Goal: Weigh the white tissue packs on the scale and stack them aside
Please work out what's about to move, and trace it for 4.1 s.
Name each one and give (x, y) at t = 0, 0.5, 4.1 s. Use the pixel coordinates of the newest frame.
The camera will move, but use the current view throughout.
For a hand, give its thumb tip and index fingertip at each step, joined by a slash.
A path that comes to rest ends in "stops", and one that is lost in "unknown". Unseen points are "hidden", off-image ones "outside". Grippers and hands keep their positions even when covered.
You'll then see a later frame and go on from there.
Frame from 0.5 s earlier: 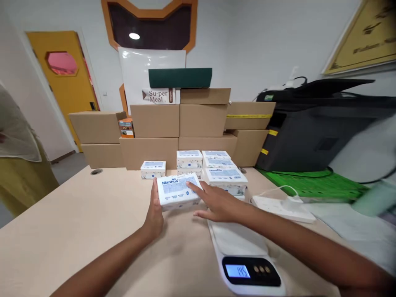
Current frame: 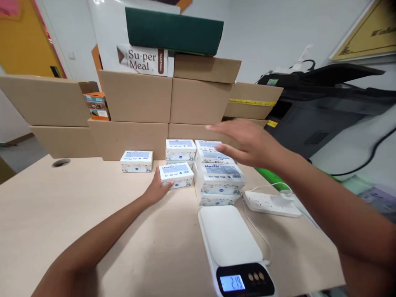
white tissue pack: (179, 185) (183, 172) (186, 178)
white tissue pack: (137, 161) (137, 161) (248, 230)
right hand: (212, 148)/(203, 131) (267, 172)/(269, 166) (287, 253)/(291, 231)

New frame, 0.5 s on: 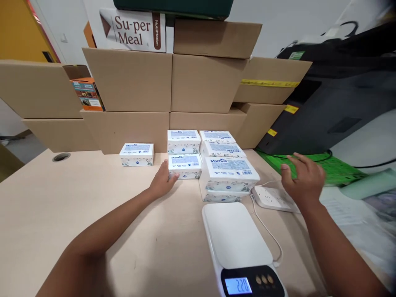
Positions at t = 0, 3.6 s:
white tissue pack: (137, 154) (262, 234)
left hand: (178, 173)/(168, 159) (242, 280)/(216, 203)
right hand: (280, 164)/(283, 156) (299, 253)/(306, 231)

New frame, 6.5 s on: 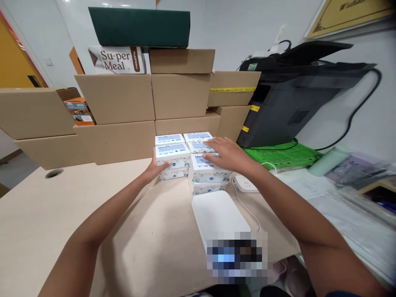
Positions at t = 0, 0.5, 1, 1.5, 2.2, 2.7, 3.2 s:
white tissue pack: (209, 168) (209, 168) (209, 168) (209, 168) (209, 168) (223, 173) (229, 200)
right hand: (201, 156)/(201, 145) (210, 174)/(204, 156) (213, 174)/(204, 155) (209, 176)/(203, 158) (250, 167)/(254, 154) (260, 216)/(255, 166) (272, 212)/(266, 179)

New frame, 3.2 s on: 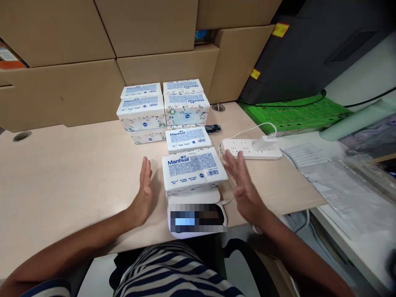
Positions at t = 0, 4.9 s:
white tissue pack: (194, 171) (126, 164)
left hand: (145, 184)/(147, 158) (119, 170)/(117, 151)
right hand: (236, 186)/(244, 146) (135, 171)/(133, 155)

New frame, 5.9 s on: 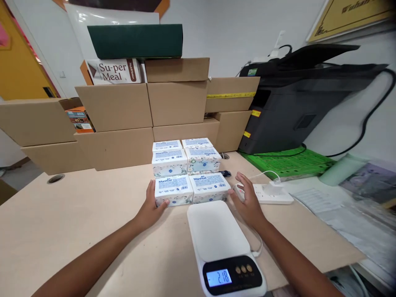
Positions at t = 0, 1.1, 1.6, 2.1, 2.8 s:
white tissue pack: (210, 186) (215, 184) (218, 183) (223, 195) (218, 215)
left hand: (167, 199)/(153, 179) (218, 195)/(199, 181) (213, 180)/(200, 173) (218, 232)/(193, 187) unknown
right hand: (229, 189)/(234, 174) (230, 183)/(228, 175) (235, 180)/(228, 177) (245, 212)/(252, 186) (269, 188)/(260, 171)

